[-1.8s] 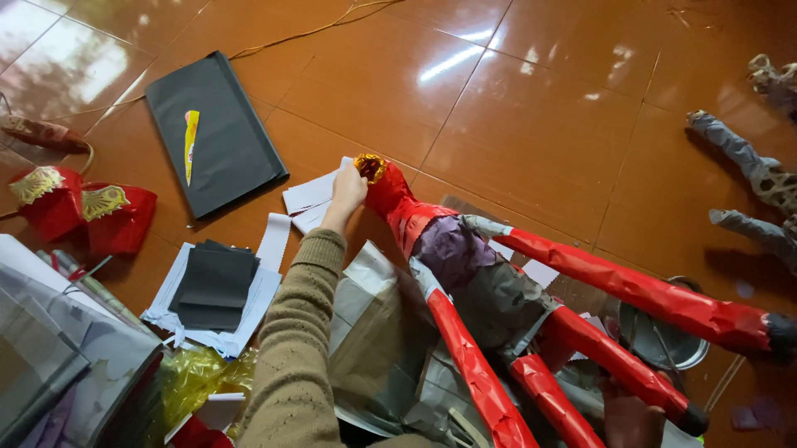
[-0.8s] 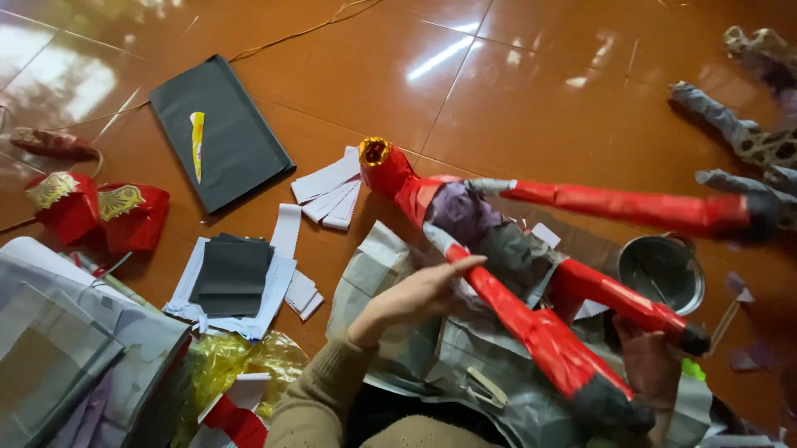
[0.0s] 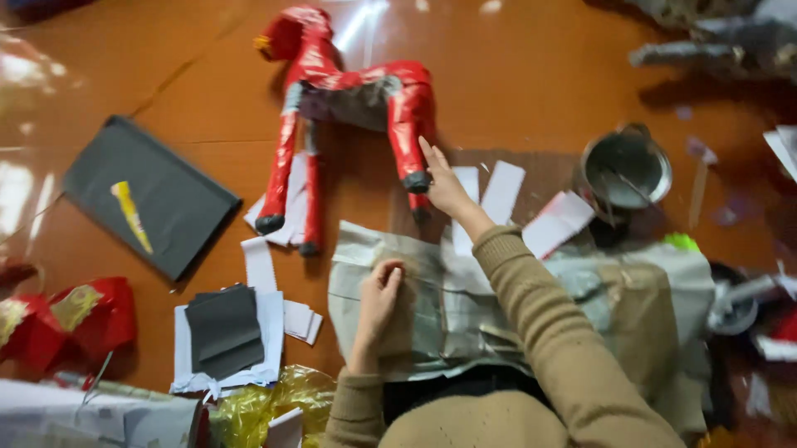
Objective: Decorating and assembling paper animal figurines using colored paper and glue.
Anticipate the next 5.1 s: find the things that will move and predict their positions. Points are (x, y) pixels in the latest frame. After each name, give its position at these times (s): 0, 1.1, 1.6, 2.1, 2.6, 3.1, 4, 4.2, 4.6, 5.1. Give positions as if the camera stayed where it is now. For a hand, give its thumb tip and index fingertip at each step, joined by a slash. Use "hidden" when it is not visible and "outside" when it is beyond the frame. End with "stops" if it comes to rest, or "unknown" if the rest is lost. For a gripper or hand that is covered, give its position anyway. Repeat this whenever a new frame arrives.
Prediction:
red paper piece with white back: (557, 224) (573, 215) (555, 208) (493, 200) (483, 211) (470, 213) stops
thin wooden glue stick: hidden (614, 197) (614, 197) (623, 199) (595, 194) (488, 216) (480, 254) (492, 263) (507, 240) (471, 198)
left hand: (396, 271)/(403, 264) (497, 242)/(498, 234) (509, 224)/(507, 234) (482, 220)/(483, 214) (472, 223)/(474, 225) (468, 237)/(468, 230) (457, 224)/(455, 230) (461, 218)/(460, 225) (458, 220)/(457, 225) (460, 226)/(455, 231)
right hand: (420, 186)/(420, 138) (534, 259)/(543, 251) (541, 244)/(535, 231) (620, 220)/(620, 204) (586, 229)/(581, 222) (520, 248)/(503, 234) (507, 293)/(497, 280) (509, 299)/(504, 281) (532, 284)/(523, 265) (493, 237)/(483, 220)

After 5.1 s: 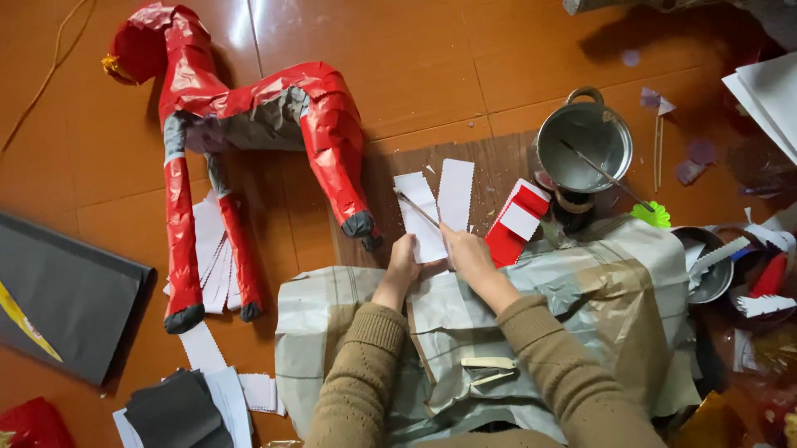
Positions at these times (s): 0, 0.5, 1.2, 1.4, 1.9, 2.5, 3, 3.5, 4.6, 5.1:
red paper horse figurine: (247, 115) (247, 115) (247, 115) (247, 115) (247, 115) (247, 115) (247, 115) (247, 115) (258, 34) (477, 81)
red paper piece with white back: (421, 219) (421, 219) (421, 217) (419, 216) (425, 221) (439, 202) (436, 203) (437, 207) (557, 310) (559, 385)
thin wooden glue stick: (420, 209) (455, 206) (423, 204) (457, 207) (514, 200) (588, 191) stops
left hand: (415, 231)/(411, 234) (415, 231)/(411, 232) (415, 232)/(410, 234) (416, 231)/(410, 234) (417, 231)/(416, 228) (424, 210)/(431, 210) (423, 212)/(428, 213) (421, 214)/(427, 213) (282, 139)/(252, 107) (463, 252)/(425, 192)
right hand: (454, 242)/(439, 225) (485, 232)/(474, 219) (460, 227)/(447, 223) (479, 226)/(470, 215) (509, 215)/(494, 192) (472, 236)/(456, 232) (481, 223)/(476, 223) (474, 234)/(456, 229) (587, 304)/(587, 295) (585, 352)/(583, 348)

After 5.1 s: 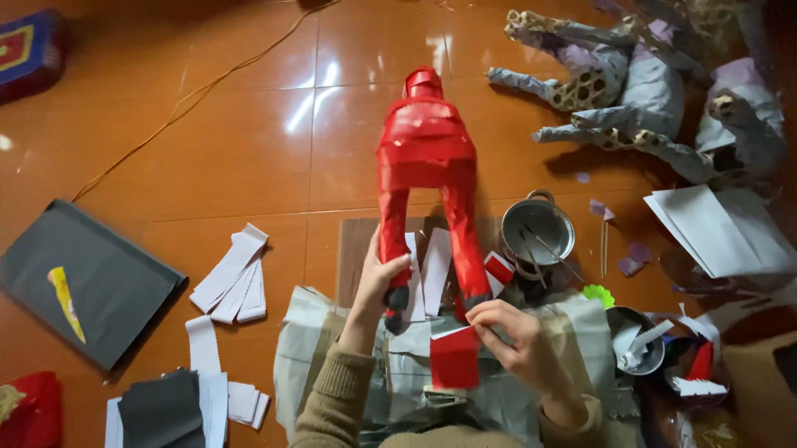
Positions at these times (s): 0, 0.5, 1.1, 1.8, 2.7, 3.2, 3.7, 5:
red paper horse figurine: (426, 149) (433, 153) (428, 154) (433, 155) (453, 171) stops
red paper piece with white back: (455, 357) (433, 276) (431, 213) (432, 217) (441, 208) (448, 200) (445, 196) (455, 198)
left hand: (406, 262)/(390, 221) (409, 266)/(384, 229) (423, 193)/(417, 162) (425, 194)/(419, 166) (429, 213)/(397, 184) (429, 212)/(402, 182) (438, 208)/(402, 182) (443, 210)/(407, 178)
right hand: (476, 334)/(474, 329) (453, 242)/(454, 249) (440, 164)/(449, 164) (439, 178)/(441, 162) (447, 193)/(433, 172) (449, 211)/(439, 187) (439, 199)/(435, 178) (455, 235)/(440, 227)

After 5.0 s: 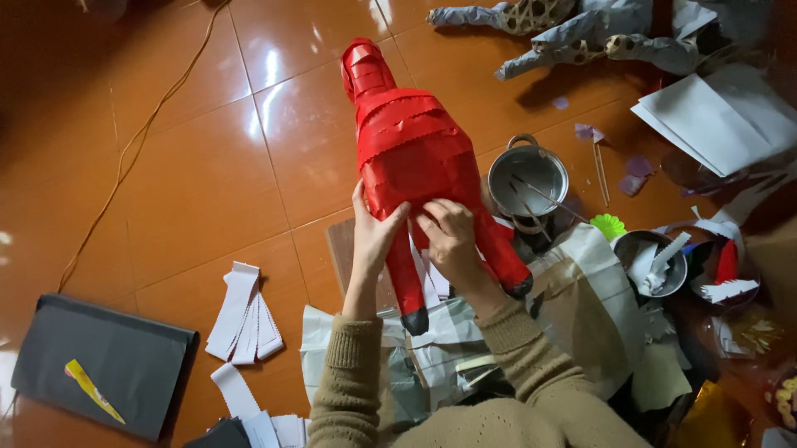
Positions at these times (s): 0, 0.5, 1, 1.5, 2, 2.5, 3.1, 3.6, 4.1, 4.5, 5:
red paper horse figurine: (415, 149) (415, 146) (396, 147) (358, 125) (382, 140) (386, 144) (386, 138) (383, 142) (379, 136) stops
left hand: (412, 197)/(364, 172) (413, 195)/(363, 170) (399, 196)/(359, 175) (359, 175)/(340, 169) (387, 188)/(345, 165) (384, 188)/(348, 175) (382, 190)/(347, 176) (382, 209)/(343, 187) (389, 182)/(377, 152) (381, 178)/(372, 150) (370, 178)/(368, 150)
right hand: (433, 219)/(415, 217) (428, 217)/(413, 204) (414, 192)/(414, 181) (379, 168)/(390, 157) (403, 180)/(402, 173) (408, 186)/(403, 184) (402, 201)/(398, 196) (405, 197)/(405, 186) (408, 175)/(395, 147) (415, 170)/(398, 135) (421, 174)/(401, 132)

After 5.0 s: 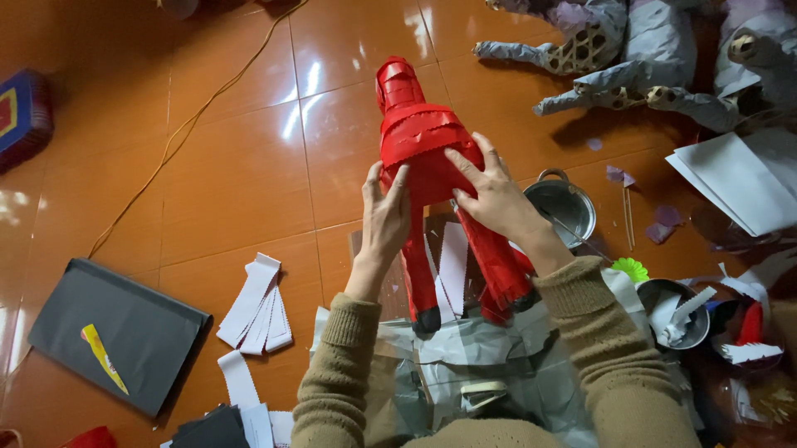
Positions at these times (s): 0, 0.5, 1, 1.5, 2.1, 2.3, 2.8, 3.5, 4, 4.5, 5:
red paper horse figurine: (427, 152) (447, 155) (429, 133) (390, 205) (396, 193) (392, 196) (383, 215) stops
long white paper strip with serrated edges: (452, 266) (452, 266) (452, 266) (452, 266) (452, 266) (452, 266) (440, 327) (474, 307) stops
left hand: (406, 190)/(409, 164) (430, 272)/(415, 253) (386, 256)/(365, 239) (353, 301)/(338, 294) (358, 295)/(341, 288) (343, 308)/(323, 285) (421, 285)/(419, 275) (445, 256)/(448, 251) (453, 243)/(456, 241) (451, 254)/(453, 253) (445, 246)/(447, 248)
right hand: (456, 194)/(444, 151) (425, 290)/(450, 249) (446, 338)/(443, 268) (436, 279)/(445, 273) (445, 274)/(458, 267) (449, 303)/(462, 304) (443, 332)/(446, 319) (522, 218)/(496, 223) (498, 221)/(480, 228) (489, 244)/(479, 250) (441, 284)/(453, 280)

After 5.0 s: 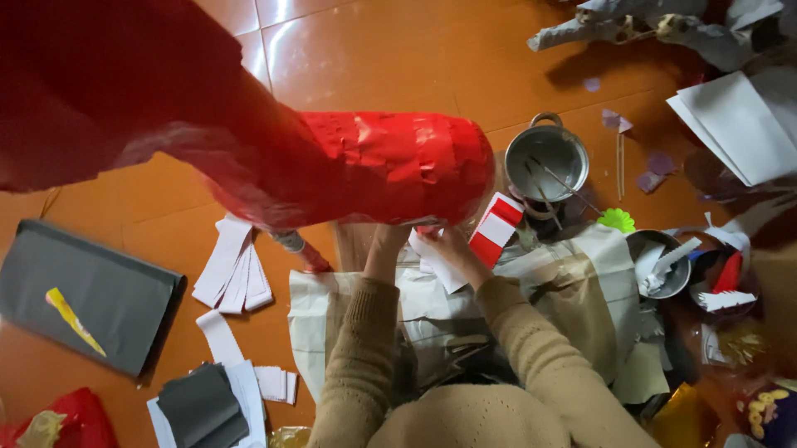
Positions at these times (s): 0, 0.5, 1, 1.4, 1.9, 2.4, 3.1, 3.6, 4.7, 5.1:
red paper horse figurine: (349, 168) (352, 167) (360, 154) (361, 156) (354, 166) stops
left hand: (416, 199)/(418, 201) (383, 226)/(386, 229) (334, 255)/(314, 246) (340, 254)/(320, 253) (398, 259)/(398, 259) (422, 187)/(419, 185) (435, 189)/(421, 189) (436, 177)/(423, 180) (366, 178)/(353, 176) (334, 191)/(328, 189)
right hand: (415, 238)/(427, 234) (420, 240)/(429, 236) (429, 230)/(440, 227) (441, 241)/(456, 237) (443, 283)/(445, 258) (491, 163)/(472, 159) (429, 222)/(437, 222) (437, 228)/(439, 219) (427, 240)/(431, 235) (441, 225)/(450, 215)

